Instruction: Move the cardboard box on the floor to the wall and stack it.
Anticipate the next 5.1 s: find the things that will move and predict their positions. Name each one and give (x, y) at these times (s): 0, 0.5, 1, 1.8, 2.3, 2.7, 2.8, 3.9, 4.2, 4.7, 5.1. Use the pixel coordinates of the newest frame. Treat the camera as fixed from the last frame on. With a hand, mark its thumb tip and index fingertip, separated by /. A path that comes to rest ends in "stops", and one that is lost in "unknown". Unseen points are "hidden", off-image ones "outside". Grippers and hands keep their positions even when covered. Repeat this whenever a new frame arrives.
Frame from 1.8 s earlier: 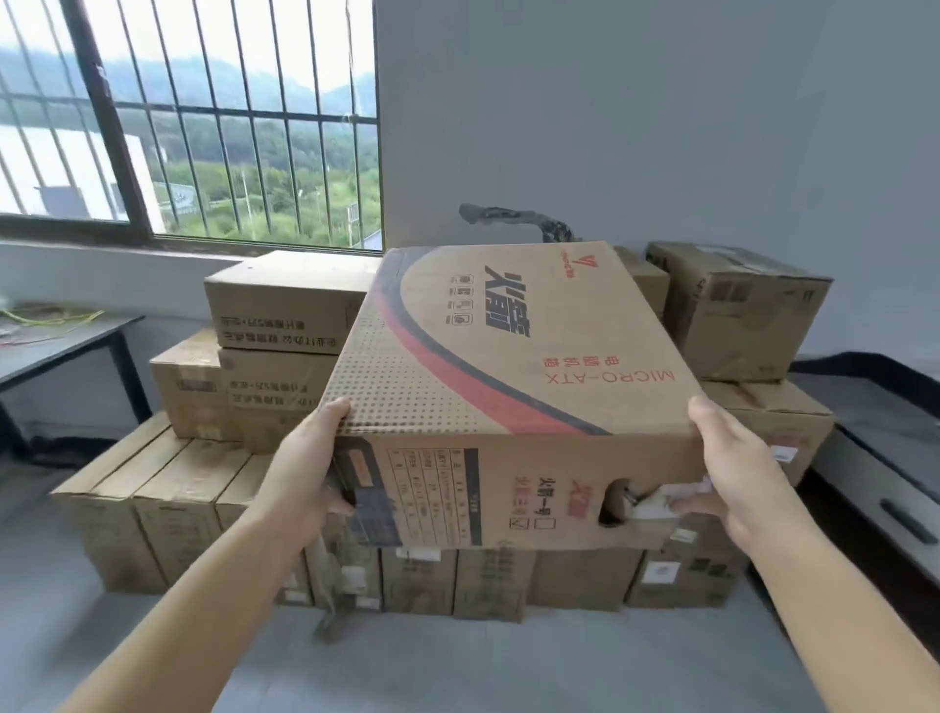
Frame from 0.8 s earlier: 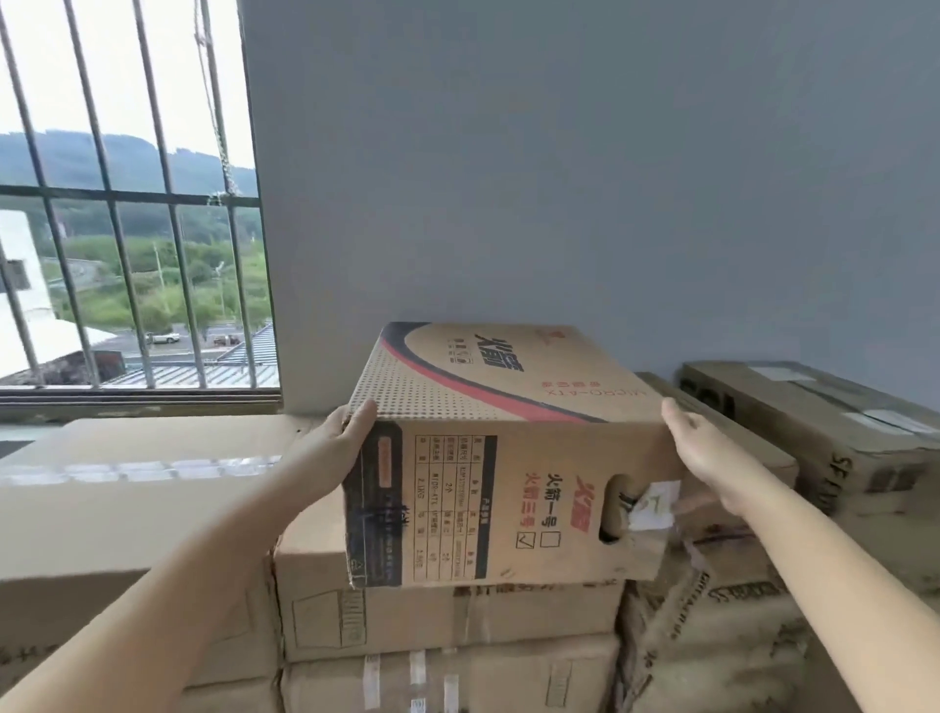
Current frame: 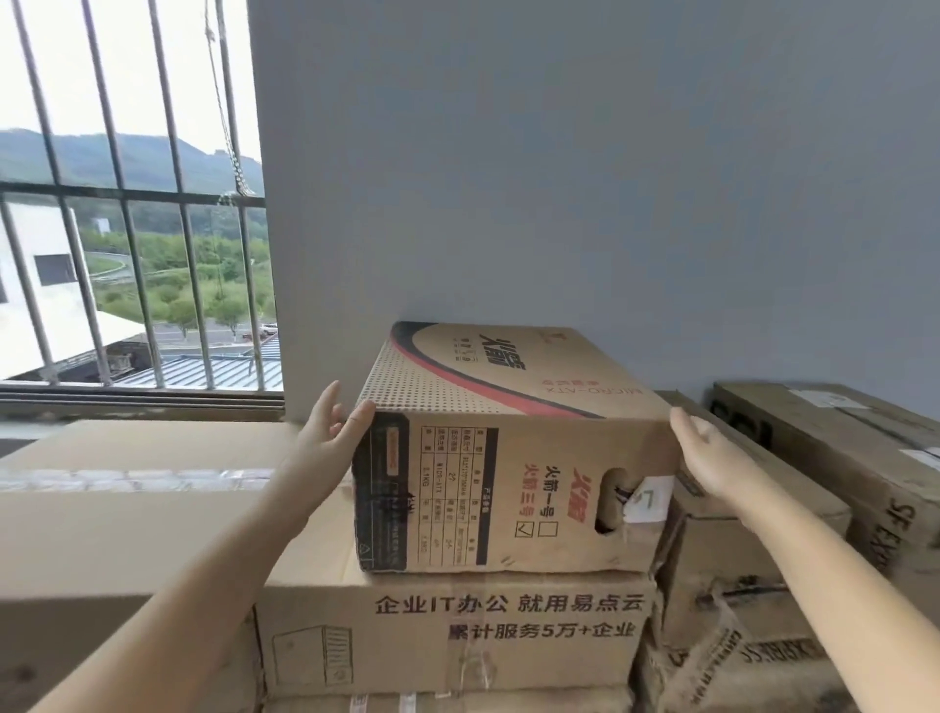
brown printed cardboard box with white label: (507, 441) (507, 463) (507, 463) hidden hidden hidden hidden hidden hidden hidden hidden
left hand: (373, 397)/(349, 377) outside outside unknown
right hand: (672, 400)/(675, 410) outside unknown

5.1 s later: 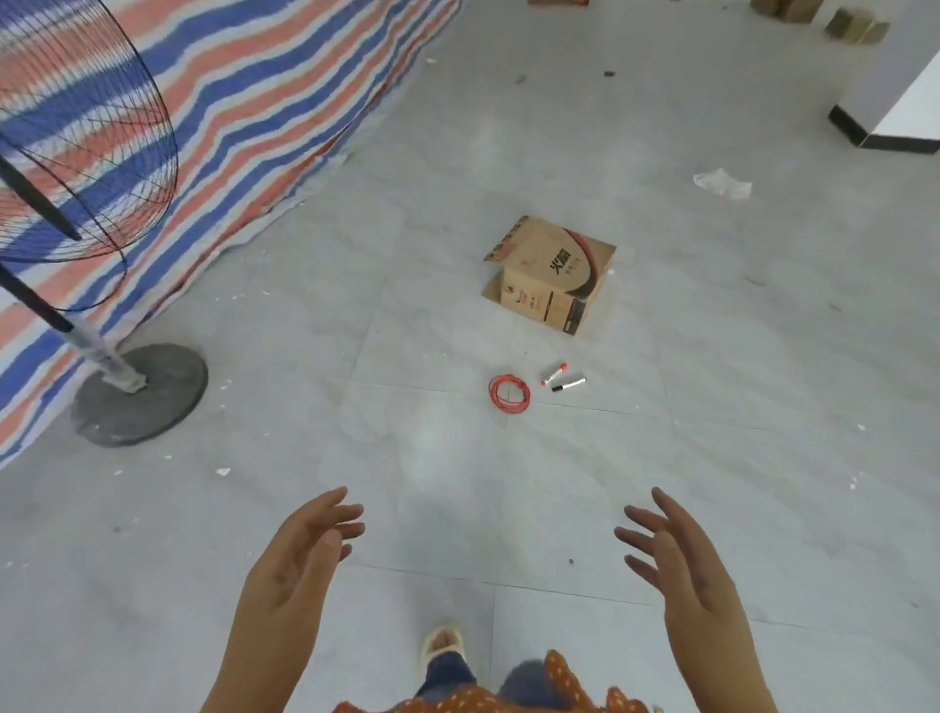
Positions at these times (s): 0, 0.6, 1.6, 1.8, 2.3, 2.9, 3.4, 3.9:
brown printed cardboard box with open flap: (554, 275) (554, 275) (554, 275) (554, 275) (554, 275) (546, 252) (500, 175) (412, 95)
left hand: (343, 532)/(352, 498) (371, 204)/(385, 184) (467, 96)/(474, 98) (482, 130)/(488, 129) (510, 244)/(505, 256) (506, 237)/(508, 242) (465, 144)/(471, 144) (384, 70)/(385, 67)
right hand: (669, 550)/(645, 489) (564, 178)/(566, 187) (562, 114)/(567, 127) (585, 157)/(587, 159) (593, 262)/(588, 264) (585, 266)/(585, 268) (563, 163)/(558, 162) (498, 55)/(490, 51)

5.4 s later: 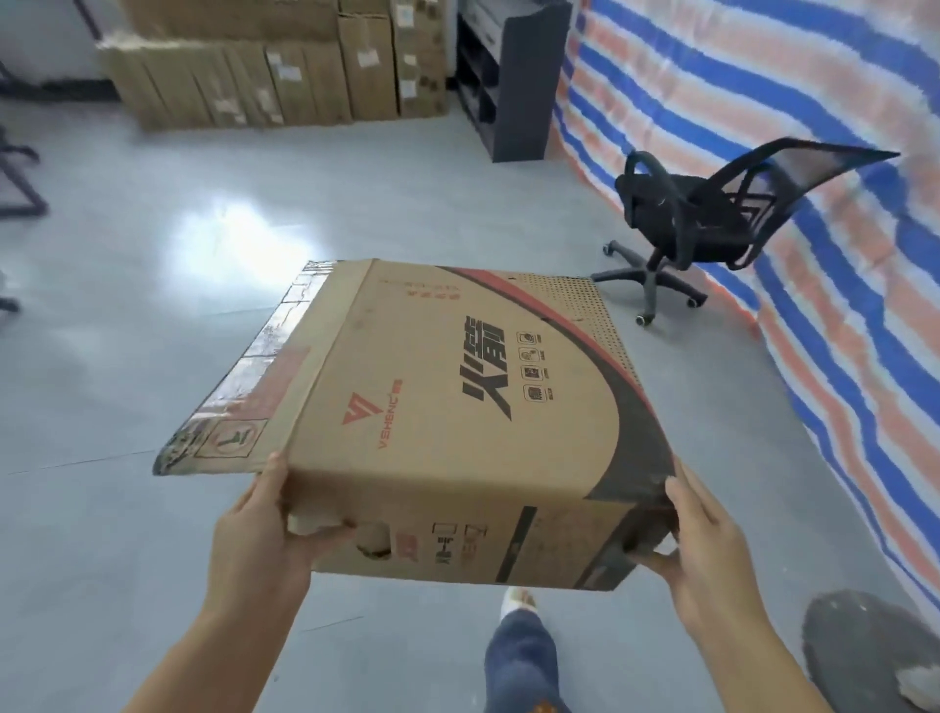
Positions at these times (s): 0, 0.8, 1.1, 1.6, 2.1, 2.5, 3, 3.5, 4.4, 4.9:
brown printed cardboard box with open flap: (448, 419) (350, 183) (275, 124) (235, 67) (179, 10) outside outside outside outside outside
left hand: (321, 457)/(305, 447) (258, 208)/(271, 205) (184, 134)/(196, 132) (164, 73)/(174, 70) (118, 23)/(125, 22) outside outside outside outside outside
right hand: (673, 478)/(662, 451) (479, 183)/(466, 175) (397, 135)/(388, 128) (339, 83)/(331, 75) (271, 19)/(262, 10) outside outside outside outside outside

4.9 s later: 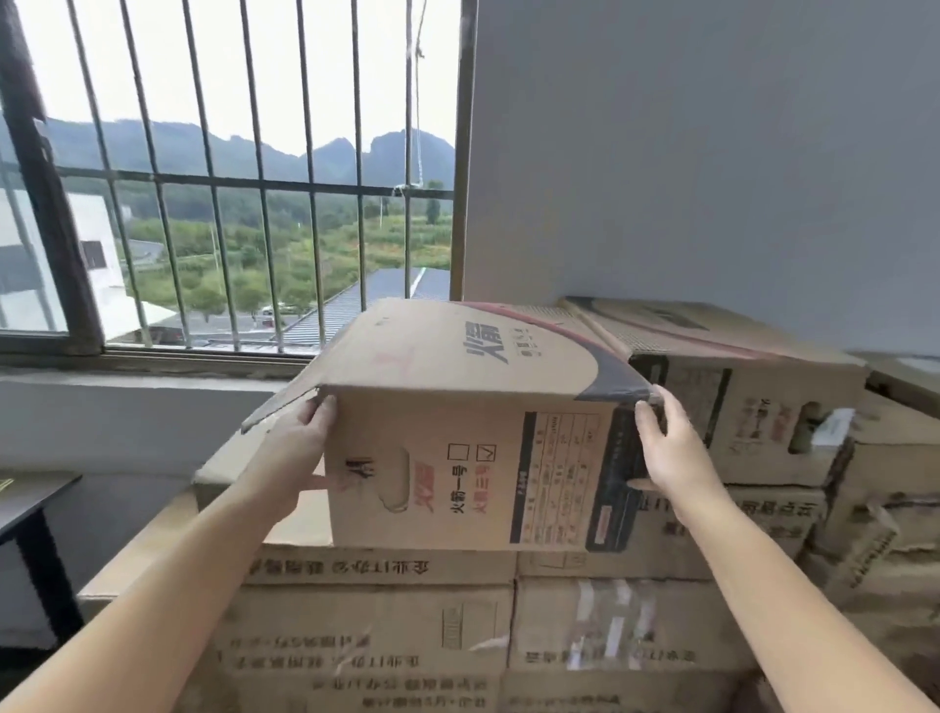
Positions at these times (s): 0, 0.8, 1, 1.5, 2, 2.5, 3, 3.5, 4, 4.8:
brown printed cardboard box with open flap: (470, 419) (475, 373) (476, 374) (489, 387) (489, 387) hidden hidden hidden hidden hidden
left hand: (336, 397)/(341, 390) (423, 375)/(406, 342) (421, 381)/(409, 342) (389, 655)/(409, 597) outside outside outside unknown
right hand: (638, 399)/(648, 377) (563, 396)/(577, 342) (565, 387)/(577, 336) (601, 689)/(596, 622) outside outside unknown

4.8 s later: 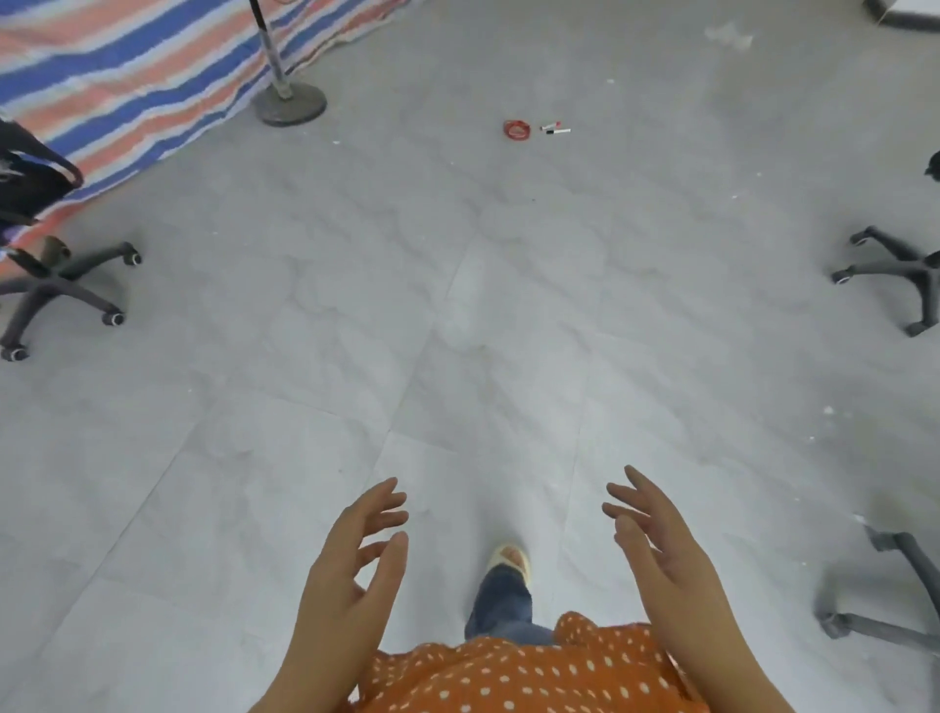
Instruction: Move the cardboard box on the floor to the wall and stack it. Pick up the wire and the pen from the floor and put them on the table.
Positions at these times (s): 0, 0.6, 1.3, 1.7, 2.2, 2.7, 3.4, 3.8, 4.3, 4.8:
left hand: (414, 516)/(415, 475) (457, 175)/(466, 127) (540, 32)/(550, 3) outside outside outside outside (527, 45)/(527, 38) (513, 143)/(515, 139) (519, 133)/(519, 134)
right hand: (621, 507)/(620, 460) (580, 195)/(583, 173) (626, 43)/(630, 37) (668, 10)/outside outside outside outside (572, 41)/(567, 42) (564, 136)/(558, 132) (554, 131)/(549, 126)

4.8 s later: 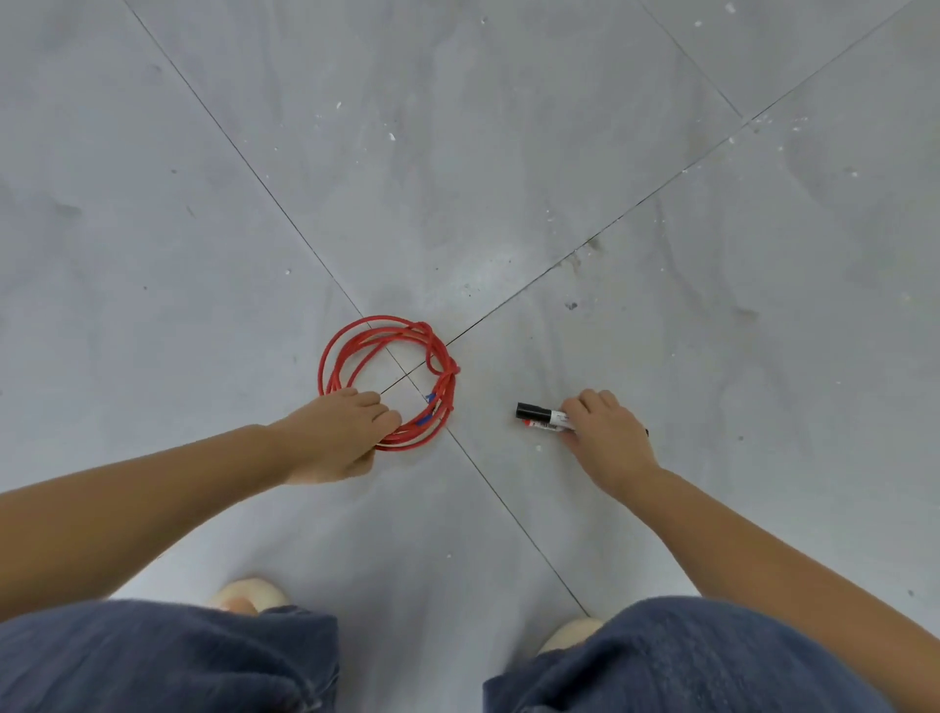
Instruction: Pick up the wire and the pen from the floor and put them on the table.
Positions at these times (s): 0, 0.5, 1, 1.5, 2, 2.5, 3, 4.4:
coiled red wire: (388, 382) (119, 454) hidden hidden hidden hidden hidden hidden
pair of red and black marker pens: (549, 419) (725, 453) hidden hidden hidden hidden hidden hidden
left hand: (380, 436)/(399, 418) (37, 503)/outside unknown
right hand: (578, 469)/(575, 439) (790, 473)/(762, 438) unknown

